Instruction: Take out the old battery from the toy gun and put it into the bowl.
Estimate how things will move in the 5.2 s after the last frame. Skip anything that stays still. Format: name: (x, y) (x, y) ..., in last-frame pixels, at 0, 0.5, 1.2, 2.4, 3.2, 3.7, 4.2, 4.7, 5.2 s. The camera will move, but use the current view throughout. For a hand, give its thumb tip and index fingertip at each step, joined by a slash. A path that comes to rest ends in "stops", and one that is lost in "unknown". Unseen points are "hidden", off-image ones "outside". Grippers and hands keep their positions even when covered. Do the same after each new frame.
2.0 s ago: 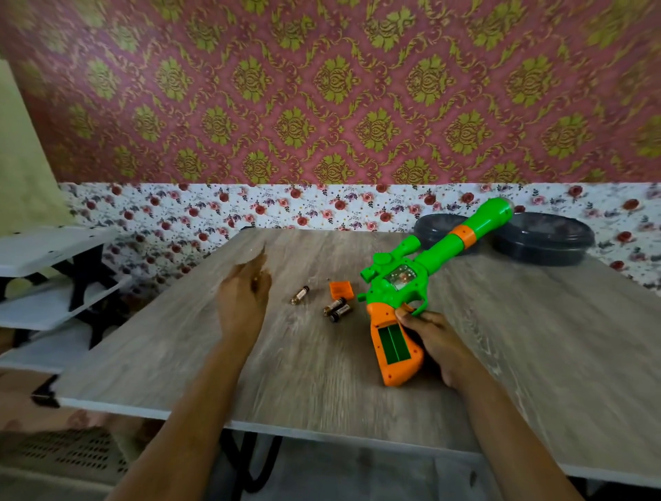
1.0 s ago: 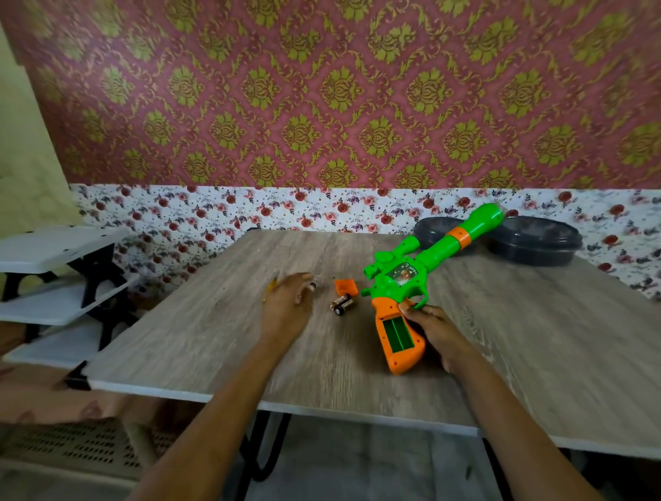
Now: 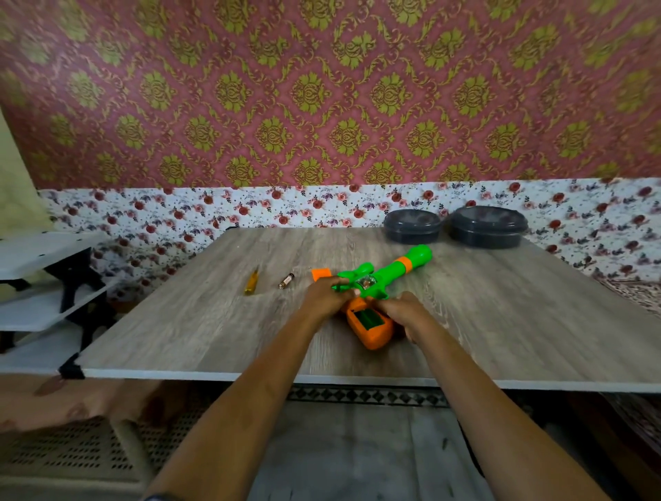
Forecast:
large clear plastic bowl: (486, 233) (486, 233) (486, 233) (509, 256) (541, 324) (546, 327) (537, 309) (528, 311) (527, 312)
large dark grey lid: (487, 218) (487, 218) (487, 218) (511, 234) (546, 292) (559, 294) (560, 233) (477, 237) (485, 255)
left hand: (358, 290)/(348, 280) (346, 287)/(340, 275) (478, 268)/(476, 258) (499, 260)/(509, 234) (544, 341)/(570, 301) (559, 331)/(568, 304) (544, 245)/(545, 223) (466, 234)/(457, 233) (467, 264)/(458, 260)
right hand: (365, 299)/(381, 300) (381, 293)/(399, 312) (523, 280)/(548, 267) (517, 282)/(563, 266) (535, 348)/(605, 317) (536, 345)/(604, 316) (567, 330)/(642, 320) (598, 302)/(614, 288) (602, 300)/(617, 285)

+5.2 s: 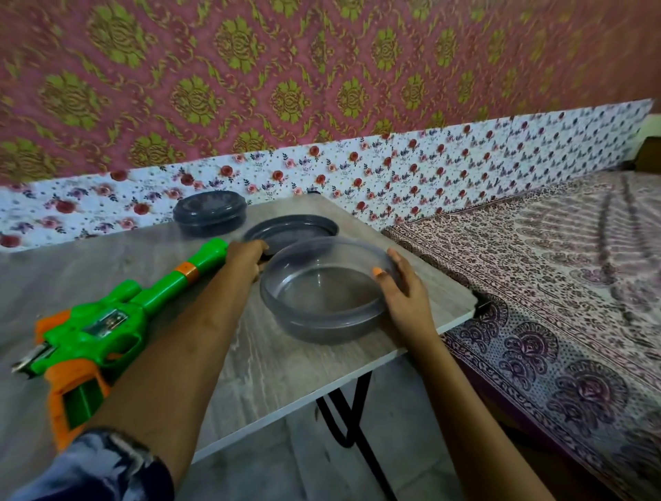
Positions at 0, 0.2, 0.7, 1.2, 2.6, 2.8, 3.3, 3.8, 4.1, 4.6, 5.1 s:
black and copper battery: outside outside outside outside outside outside (51, 289) (301, 280) (311, 291) (307, 299) (307, 299)
pair of black and copper batteries: (32, 362) (32, 362) (32, 362) (32, 362) outside outside outside (313, 298) (323, 313) (344, 306) (344, 306)
left hand: (267, 250)/(261, 247) (266, 247)/(261, 243) (139, 266)/(148, 263) outside outside outside (12, 310)/(25, 291) (291, 281)/(297, 261) (304, 289)/(301, 281) (246, 257)/(252, 252) (279, 258)/(282, 259)
right hand: (377, 267)/(389, 245) (375, 268)/(387, 245) (214, 268)/(228, 236) (13, 366)/(7, 317) (14, 392)/(15, 367) (12, 384)/(16, 362) (121, 284)/(127, 285) (334, 279)/(343, 274) (340, 291)/(345, 282) (375, 261)/(386, 247) (382, 259)/(379, 252)

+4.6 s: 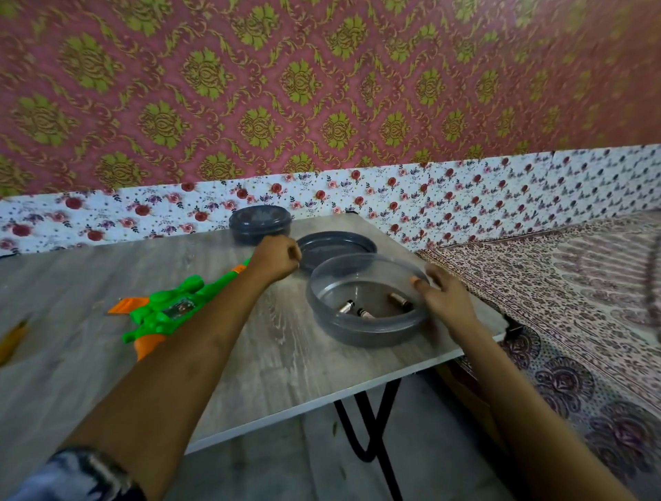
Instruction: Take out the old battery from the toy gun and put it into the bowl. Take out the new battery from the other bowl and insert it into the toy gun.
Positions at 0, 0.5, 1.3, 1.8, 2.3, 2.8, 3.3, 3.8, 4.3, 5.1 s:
large clear plastic bowl: (369, 300) (368, 300) (369, 304) (373, 325) (373, 320) (370, 321) (369, 322) (365, 324) (335, 235) (325, 213)
large dark grey lid: (334, 248) (333, 247) (322, 238) (368, 278) (373, 278) (371, 279) (371, 282) (368, 281) (334, 214) (325, 198)
left hand: (294, 264)/(300, 260) (321, 268)/(323, 270) (265, 236)/(275, 233) (324, 265)/(321, 269) (335, 265)/(321, 268) (334, 274)/(331, 272) (334, 272)/(329, 271) (351, 301)/(350, 286) (330, 248)/(327, 221) (317, 219)/(314, 206)
right hand: (411, 277)/(421, 266) (418, 276)/(414, 270) (421, 276)/(410, 274) (438, 266)/(410, 286) (413, 271)/(410, 277) (412, 276)/(419, 278) (412, 275)/(414, 275) (375, 316)/(402, 271) (344, 245)/(372, 216) (333, 222)/(362, 200)

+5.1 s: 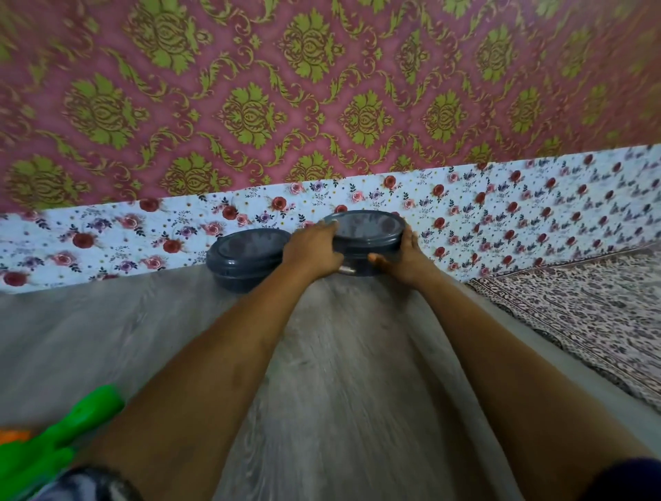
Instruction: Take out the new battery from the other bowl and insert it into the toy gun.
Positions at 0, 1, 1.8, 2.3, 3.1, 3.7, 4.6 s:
small clear plastic bowl: (246, 271) (465, 493) outside outside outside outside outside
small dark grey lid: (249, 248) (465, 416) outside outside (390, 294) (374, 330) (386, 330)
left hand: (340, 251)/(333, 230) (468, 451)/(462, 433) outside outside (366, 300)/(354, 299) (344, 356)/(328, 339) outside/(446, 491)
right hand: (364, 255)/(406, 218) outside/(531, 387) outside outside/(592, 496) outside outside/(616, 416) outside

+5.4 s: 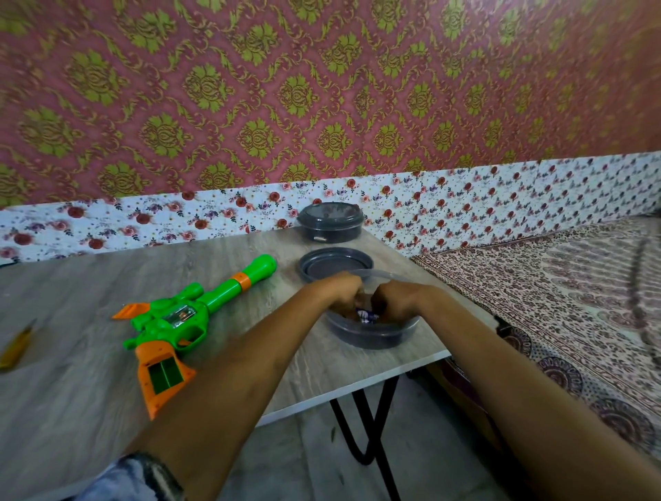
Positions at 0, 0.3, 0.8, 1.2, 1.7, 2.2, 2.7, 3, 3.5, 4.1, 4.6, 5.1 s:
green and orange toy gun: (182, 318) (182, 318) (182, 318) (182, 318) (182, 318) (182, 318) (182, 318) (182, 318) (181, 317) (164, 271) (116, 261) (131, 260)
purple battery: (362, 315) (361, 310) (363, 286) (359, 283) (266, 260) (176, 275) (185, 287) (196, 297) (190, 311) (192, 286) (173, 268) (169, 283)
purple battery: hidden (369, 313) (365, 278) (362, 270) (304, 268) (239, 280) (219, 288) (231, 290) (226, 299) (231, 283) (216, 267) (209, 278)
purple battery: hidden hidden (400, 280) (396, 293) (316, 295) hidden hidden hidden hidden hidden hidden hidden
left hand: (356, 316)/(355, 309) (355, 316)/(357, 308) (354, 291)/(358, 289) (352, 285)/(354, 274) (258, 265)/(254, 264) (168, 282)/(162, 284) (181, 298)/(173, 299) (140, 292)/(143, 311) (177, 330)/(171, 325) (150, 279)/(138, 284) (118, 279)/(117, 280) (133, 275)/(124, 270)
right hand: (374, 317)/(376, 317) (376, 319)/(374, 310) (395, 266)/(385, 270) (372, 268)/(370, 277) (299, 259)/(297, 267) (220, 278)/(205, 281) (197, 283)/(193, 296) (204, 286)/(200, 288) (196, 295)/(197, 300) (204, 276)/(200, 279) (186, 265)/(183, 261) (177, 281)/(184, 275)

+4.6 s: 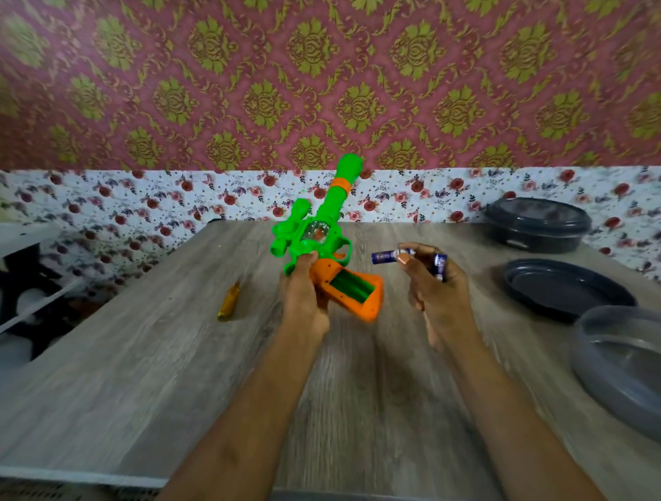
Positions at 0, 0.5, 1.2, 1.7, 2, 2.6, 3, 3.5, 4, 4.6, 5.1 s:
green and orange toy gun: (317, 234) (332, 237) (334, 239) (340, 237) (340, 239) (340, 240) (342, 241) (342, 243) (340, 244) (358, 235) (345, 237)
purple battery: (387, 256) (379, 272) (375, 283) hidden hidden hidden hidden hidden hidden hidden hidden
purple battery: (440, 265) (426, 276) (402, 293) (457, 265) (450, 290) (447, 299) (417, 272) (398, 293) (389, 299) (379, 311) (375, 302)
purple battery: hidden hidden hidden hidden (449, 315) (452, 321) (442, 277) (420, 296) (431, 294) (436, 346) (424, 327)
left hand: (318, 254)/(311, 253) (334, 253)/(320, 245) (336, 258)/(325, 249) (341, 257)/(332, 249) (341, 258)/(333, 251) (340, 259)/(330, 251) (344, 260)/(330, 252) (342, 262)/(330, 255) (343, 263)/(330, 255) (350, 260)/(333, 245) (340, 259)/(322, 252)
right hand: (402, 255)/(401, 249) (388, 272)/(397, 267) (376, 286)/(396, 278) (435, 253)/(416, 260) (451, 268)/(429, 279) (445, 287)/(435, 290) (405, 277)/(413, 247) (389, 295)/(389, 288) (402, 298)/(394, 278) (390, 320)/(402, 305) (399, 286)/(400, 304)

